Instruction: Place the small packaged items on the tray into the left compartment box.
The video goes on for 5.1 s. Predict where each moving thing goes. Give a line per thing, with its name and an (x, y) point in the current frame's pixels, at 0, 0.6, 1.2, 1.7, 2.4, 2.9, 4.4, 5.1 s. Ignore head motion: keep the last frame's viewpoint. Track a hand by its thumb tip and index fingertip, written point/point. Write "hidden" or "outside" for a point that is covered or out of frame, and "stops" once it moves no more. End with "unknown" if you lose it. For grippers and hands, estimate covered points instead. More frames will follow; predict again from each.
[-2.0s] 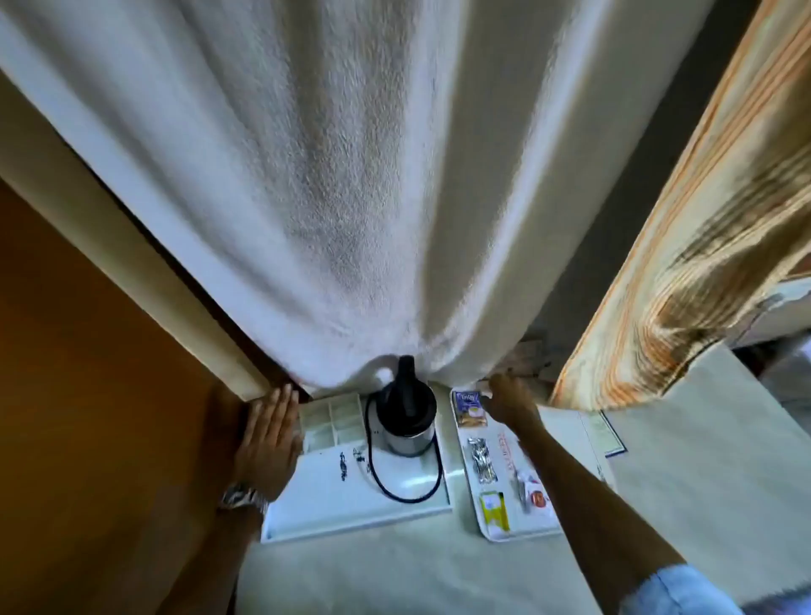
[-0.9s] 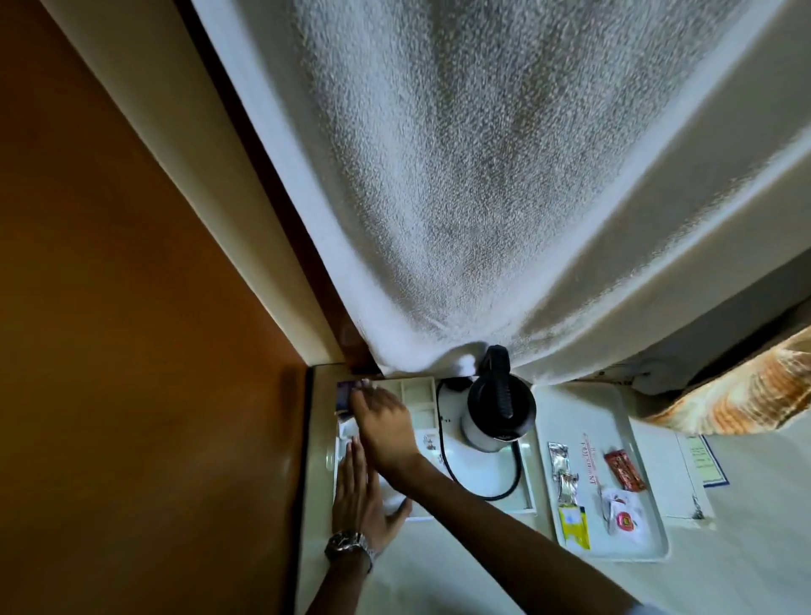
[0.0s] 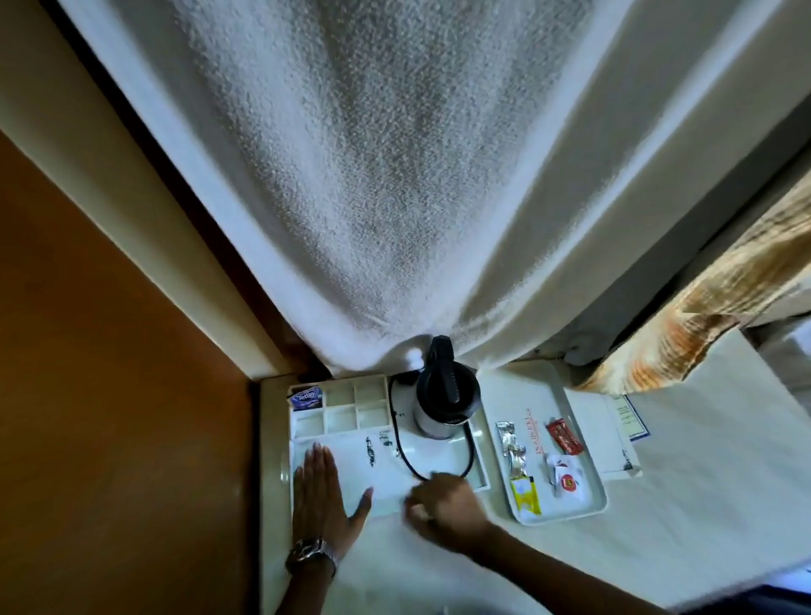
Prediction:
silver foil sachets: (512, 448) (509, 447) (418, 479) (341, 397) stops
yellow packet: (525, 495) (525, 495) (525, 495) (525, 495) (522, 492) (509, 485) (373, 392) (373, 392)
white packets with red logo: (565, 477) (565, 477) (565, 477) (565, 477) (565, 477) (565, 477) (543, 464) (532, 465)
left hand: (379, 481)/(332, 446) (370, 489)/(327, 450) stops
right hand: (410, 500)/(416, 504) (508, 444)/(501, 418) (429, 464)/(430, 470) (362, 431)/(347, 419) (512, 521)/(533, 511) (517, 502)/(509, 500) (551, 477)/(569, 473) (528, 462)/(549, 458)

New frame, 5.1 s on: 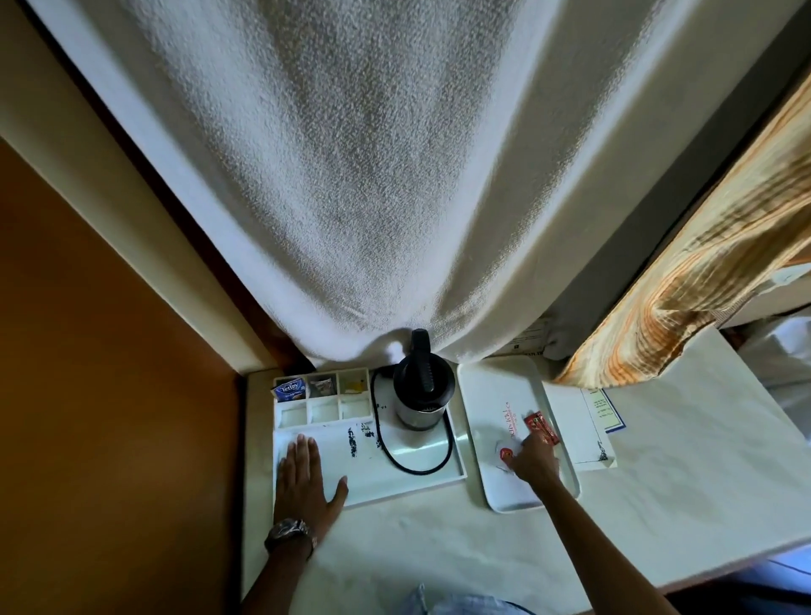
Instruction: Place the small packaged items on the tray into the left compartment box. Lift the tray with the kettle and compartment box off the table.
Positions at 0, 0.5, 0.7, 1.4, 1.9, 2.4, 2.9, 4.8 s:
blue packet: (289, 389) (289, 389) (289, 389) (289, 389) (289, 389) (289, 389) (289, 389) outside
silver foil sachets: (322, 385) (322, 385) (322, 385) (322, 385) (322, 385) (322, 385) (322, 385) outside
yellow packet: (354, 384) (354, 384) (354, 384) (354, 384) (354, 384) (354, 384) (354, 384) outside
white packets with red logo: (507, 455) (361, 439) (352, 432) (324, 413) (324, 413) (324, 413) (324, 413) outside
red packet: (541, 427) (541, 427) (541, 427) (533, 419) (512, 427) (349, 415) (354, 411) outside
white tray with compartments: (366, 437) (366, 437) (366, 437) (366, 437) (366, 437) (366, 437) (366, 437) outside
steel kettle with black lid: (423, 387) (423, 387) (423, 387) (423, 387) (423, 387) (423, 387) (423, 387) outside
left hand: (343, 477)/(310, 440) (343, 480)/(309, 439) (343, 481)/(309, 440) (342, 479)/(310, 444) (340, 478)/(305, 438) (343, 477)/(307, 437) (287, 457)/(262, 439) outside
right hand: (502, 452)/(524, 448) (365, 444)/(354, 443) (334, 441)/(318, 428) (542, 440)/(537, 424) (514, 428)/(529, 428) (338, 412)/(363, 419) (392, 452)/(401, 462) outside

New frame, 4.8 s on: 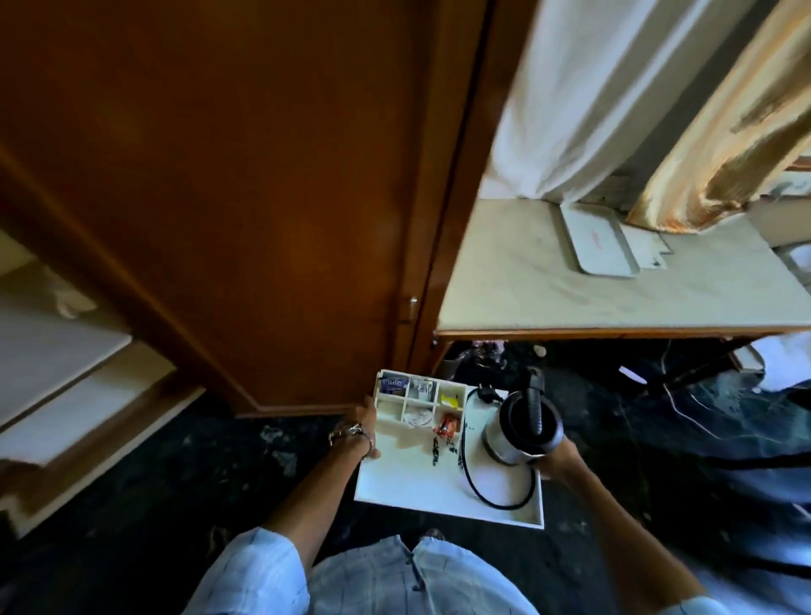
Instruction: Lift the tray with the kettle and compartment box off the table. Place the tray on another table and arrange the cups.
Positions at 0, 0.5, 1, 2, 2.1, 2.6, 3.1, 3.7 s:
blue packet: (393, 384) (129, 408) outside outside stops
silver foil sachets: (422, 389) (166, 400) outside outside stops
yellow packet: (450, 399) (195, 398) outside outside stops
white packets with red logo: (417, 416) (164, 427) outside outside stops
red packet: (447, 427) (196, 423) outside outside stops
white tray with compartments: (454, 454) (206, 446) outside outside stops
steel kettle with black lid: (525, 426) (257, 395) outside outside stops
white cup: hidden (69, 287) (69, 287) (26, 291) outside outside stops
white cup: hidden (68, 255) (68, 255) (68, 255) (68, 255) (68, 255) (72, 254) outside

